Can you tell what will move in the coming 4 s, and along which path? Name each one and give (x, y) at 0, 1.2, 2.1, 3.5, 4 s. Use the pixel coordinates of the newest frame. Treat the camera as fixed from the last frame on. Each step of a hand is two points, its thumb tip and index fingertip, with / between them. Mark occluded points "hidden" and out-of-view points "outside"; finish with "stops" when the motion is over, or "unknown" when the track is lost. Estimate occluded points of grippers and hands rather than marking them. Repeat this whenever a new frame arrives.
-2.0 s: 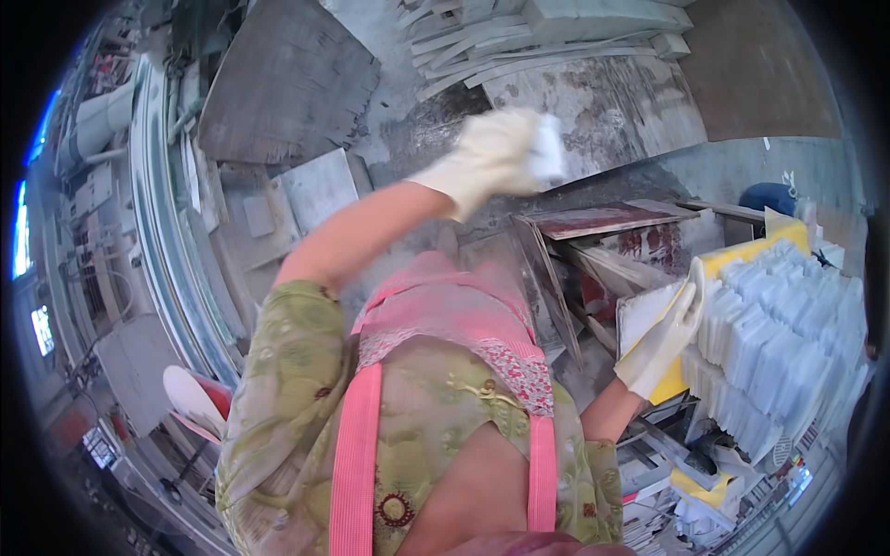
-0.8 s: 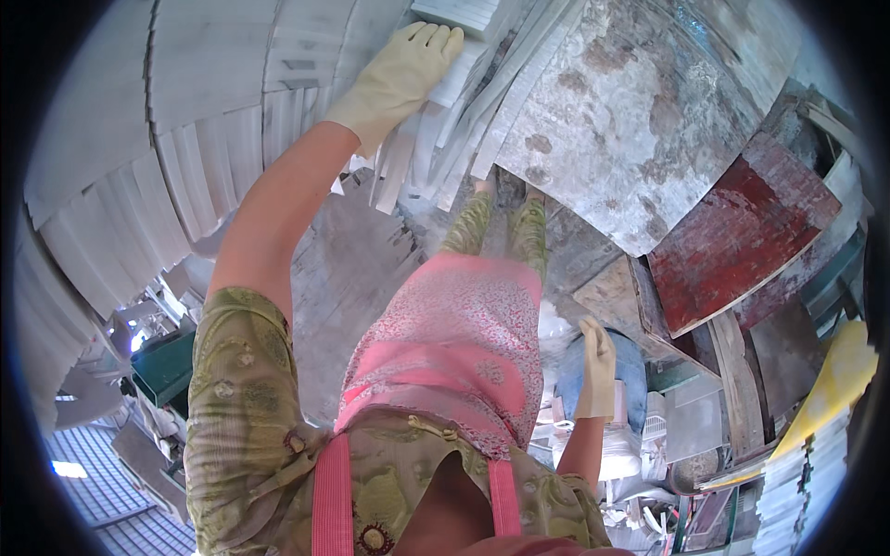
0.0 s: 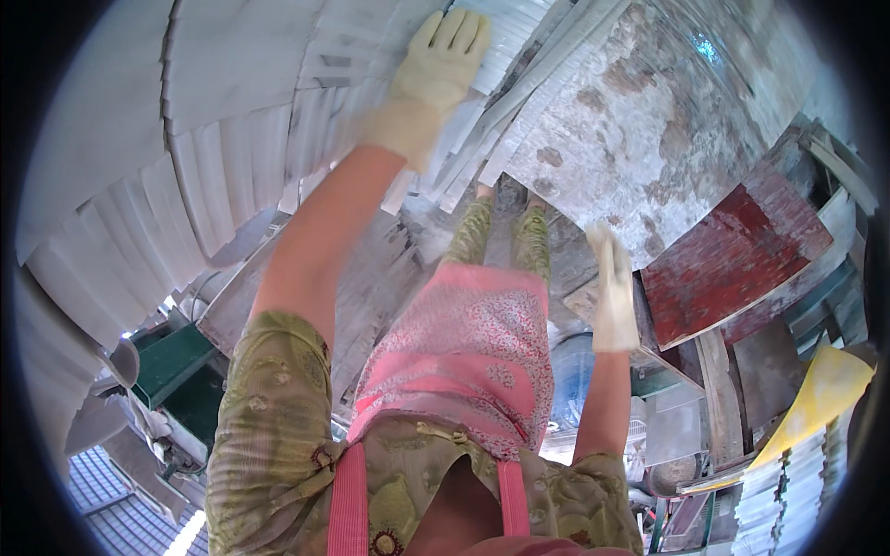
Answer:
left hand: (464, 55)/(482, 20) (386, 267)/(384, 254) (378, 269)/(377, 257) (452, 246)/(450, 234) (632, 397)/(630, 376)
right hand: (613, 246)/(603, 231) (506, 40)/(548, 35) (557, 121)/(553, 90) (566, 440)/(597, 422) (609, 430)/(631, 417)

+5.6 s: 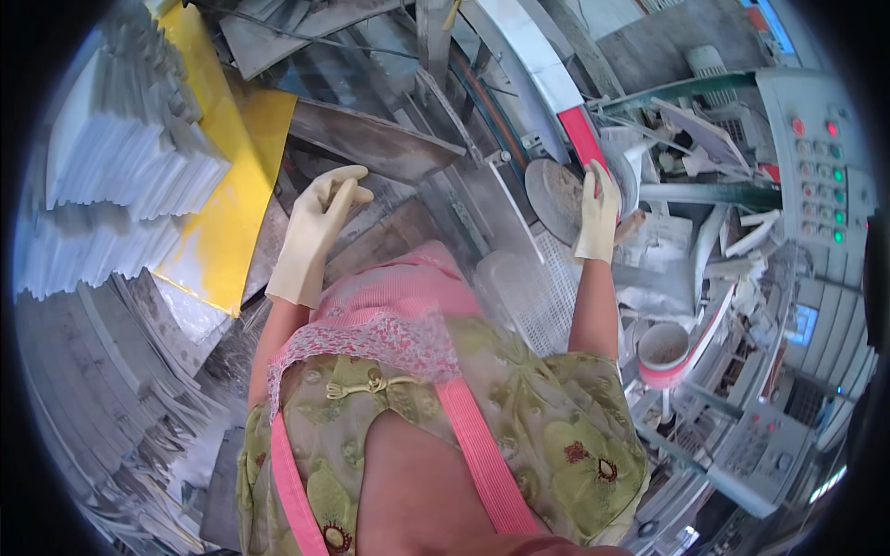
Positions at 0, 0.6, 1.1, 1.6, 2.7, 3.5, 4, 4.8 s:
white square marble tile: hidden hidden hidden hidden (186, 251) (207, 279) (213, 265) (202, 398)
white square marble tile: (559, 89) (553, 86) (535, 51) (510, 24) (513, 38) (523, 41) (487, 32) (220, 208)
left hand: (346, 184)/(354, 175) (337, 202)/(337, 193) (339, 198)/(340, 192) (308, 220)/(313, 208) (198, 239)/(198, 253) (193, 270)/(191, 275) (193, 250)/(208, 265) (214, 248)/(219, 251)
right hand: (585, 173)/(587, 162) (548, 104)/(554, 72) (540, 68)/(531, 42) (526, 33)/(537, 33) (458, 36)/(454, 28) (532, 64)/(527, 42) (502, 28)/(495, 32) (228, 223)/(234, 214)

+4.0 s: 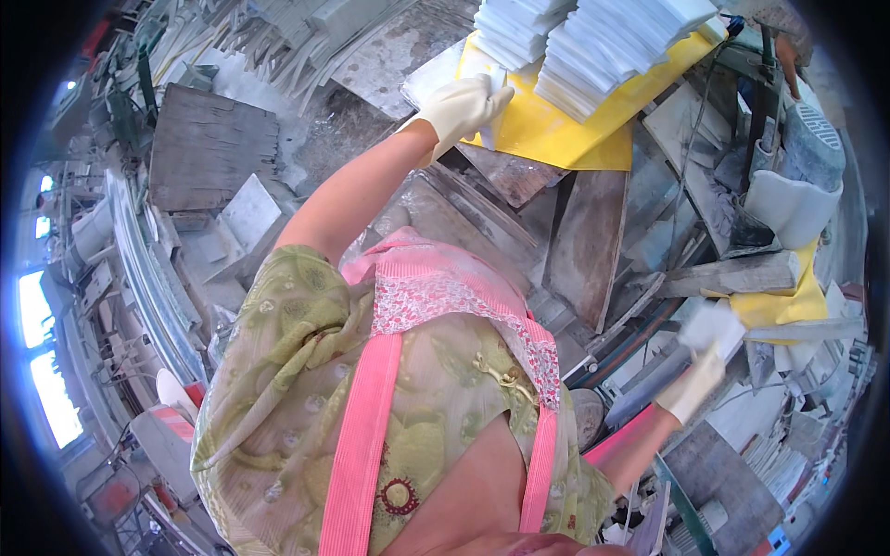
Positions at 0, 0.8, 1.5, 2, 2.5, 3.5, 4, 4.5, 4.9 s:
white square marble tile: (492, 108) (333, 91) (263, 96) (281, 61) hidden hidden hidden hidden hidden
white square marble tile: (712, 331) (544, 114) (431, 17) (406, 39) (378, 68) (342, 38) (325, 28) stops
left hand: (511, 89)/(488, 102) (506, 109)/(498, 112) (254, 99)/(267, 102) (270, 70)/(266, 67) (310, 33)/(309, 31) (308, 53)/(310, 56) (322, 24)/(318, 30) stops
right hand: (718, 342)/(712, 337) (533, 123)/(535, 127) (421, 16)/(445, 23) (412, 39)/(417, 49) (388, 74)/(392, 85) (348, 40)/(358, 50) (327, 30)/(329, 38) (324, 25)/(323, 30) (331, 24)/(331, 30)

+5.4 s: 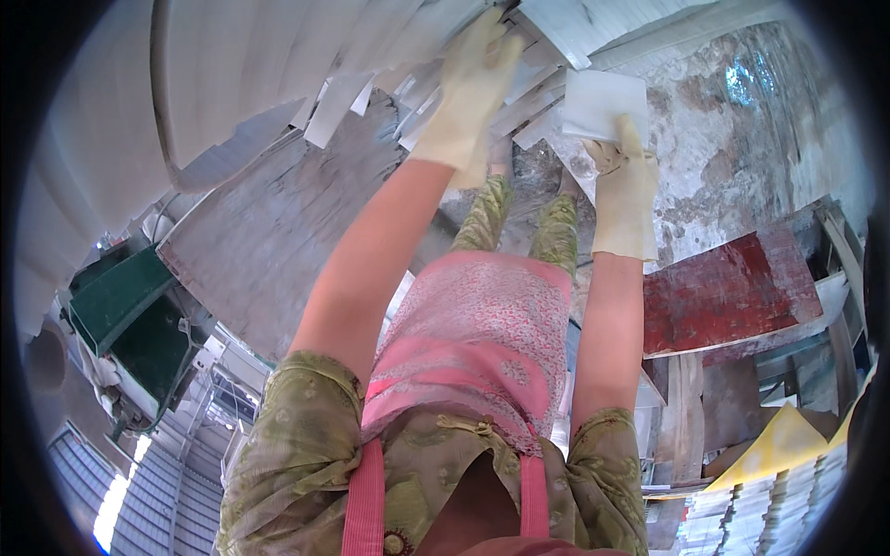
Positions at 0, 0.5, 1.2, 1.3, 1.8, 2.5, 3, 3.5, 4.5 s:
white square marble tile: (605, 106) (607, 104) (603, 119) (594, 107) (586, 99) (624, 129) (549, 137) (549, 114) (513, 76)
left hand: (511, 41)/(497, 24) (533, 5)/(510, 4) (520, 27)/(498, 23) (498, 52)/(480, 43) (491, 86)/(481, 54) (521, 41)/outside (450, 111)/(460, 78) (464, 91)/(476, 67) (500, 88)/(507, 91)
right hand: (623, 118)/(609, 112) (623, 111)/(610, 104) (624, 137)/(620, 136) (622, 120)/(618, 119) (615, 98)/(602, 97) (641, 138)/(634, 134) (580, 139)/(565, 129) (584, 117)/(570, 111) (588, 118)/(582, 109)

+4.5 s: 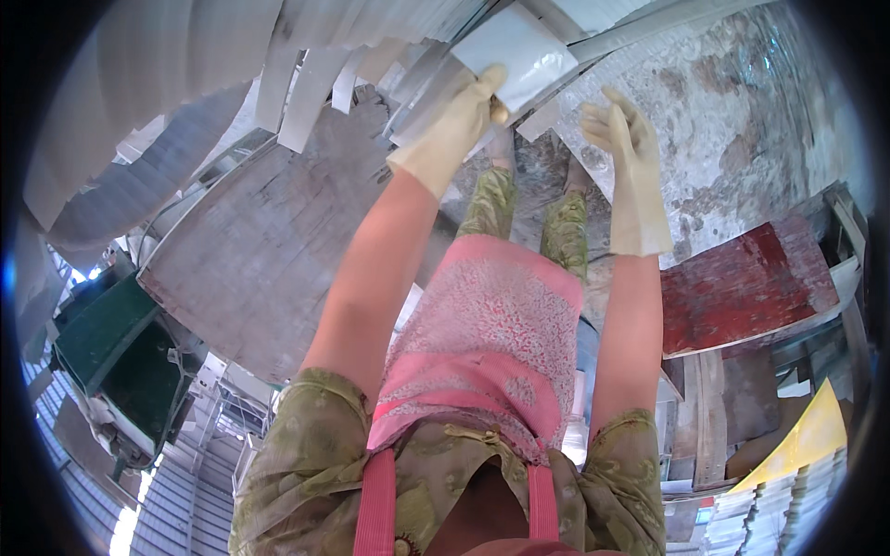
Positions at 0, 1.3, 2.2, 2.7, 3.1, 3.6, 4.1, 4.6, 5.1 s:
white square marble tile: (515, 58) (523, 127) (521, 135) (538, 155) (532, 153) (528, 167) (526, 169) (517, 168) (524, 185)
left hand: (501, 72)/(509, 76) (472, 144)/(501, 120) (460, 138)/(490, 122) (488, 163)/(513, 143) (482, 163)/(502, 144) (492, 174)/(496, 167) (487, 173)/(492, 166) (485, 167)/(491, 159) (487, 171)/(506, 179)
right hand: (605, 102)/(595, 93) (560, 126)/(544, 116) (534, 170)/(524, 149) (552, 155)/(560, 137) (576, 140)/(556, 145) (568, 147)/(553, 150) (557, 175)/(548, 146) (540, 202)/(535, 144) (553, 190)/(556, 184)

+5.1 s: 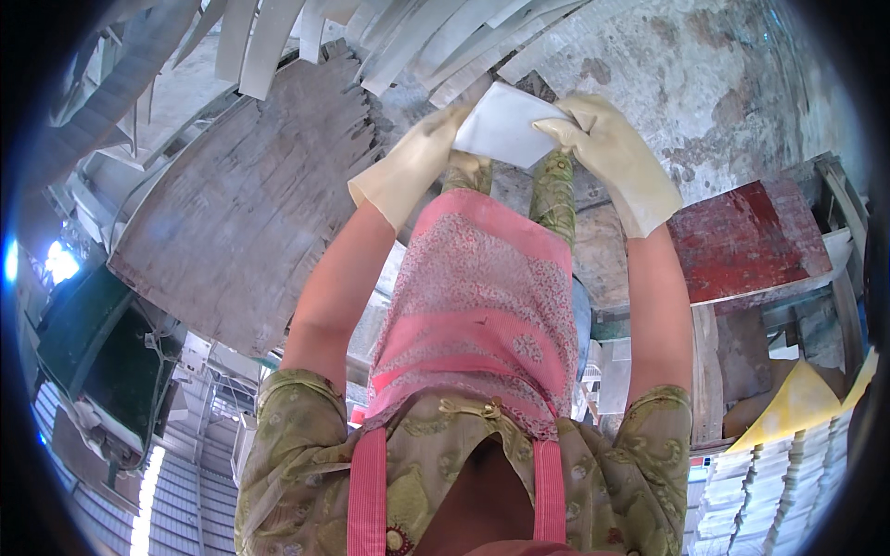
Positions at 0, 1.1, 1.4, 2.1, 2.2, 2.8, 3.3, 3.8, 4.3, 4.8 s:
white square marble tile: (508, 125) (492, 128) (499, 128) (511, 92) (512, 92) outside outside stops
left hand: (467, 111)/(488, 121) (462, 93)/(474, 99) (466, 90)/(478, 94) (468, 102)/(470, 102) (467, 100)/(469, 105) (433, 1)/(437, 4) outside (479, 22)/(478, 12) (405, 23)/(400, 10) (426, 32)/(427, 19)
right hand: (540, 129)/(542, 124) (509, 149)/(499, 85) (532, 113)/(515, 85) (525, 103)/(544, 62) (541, 95)/(547, 67) (584, 96)/(565, 90) (571, 89)/(553, 84) (555, 45)/(559, 32) (484, 13)/outside (516, 8)/outside

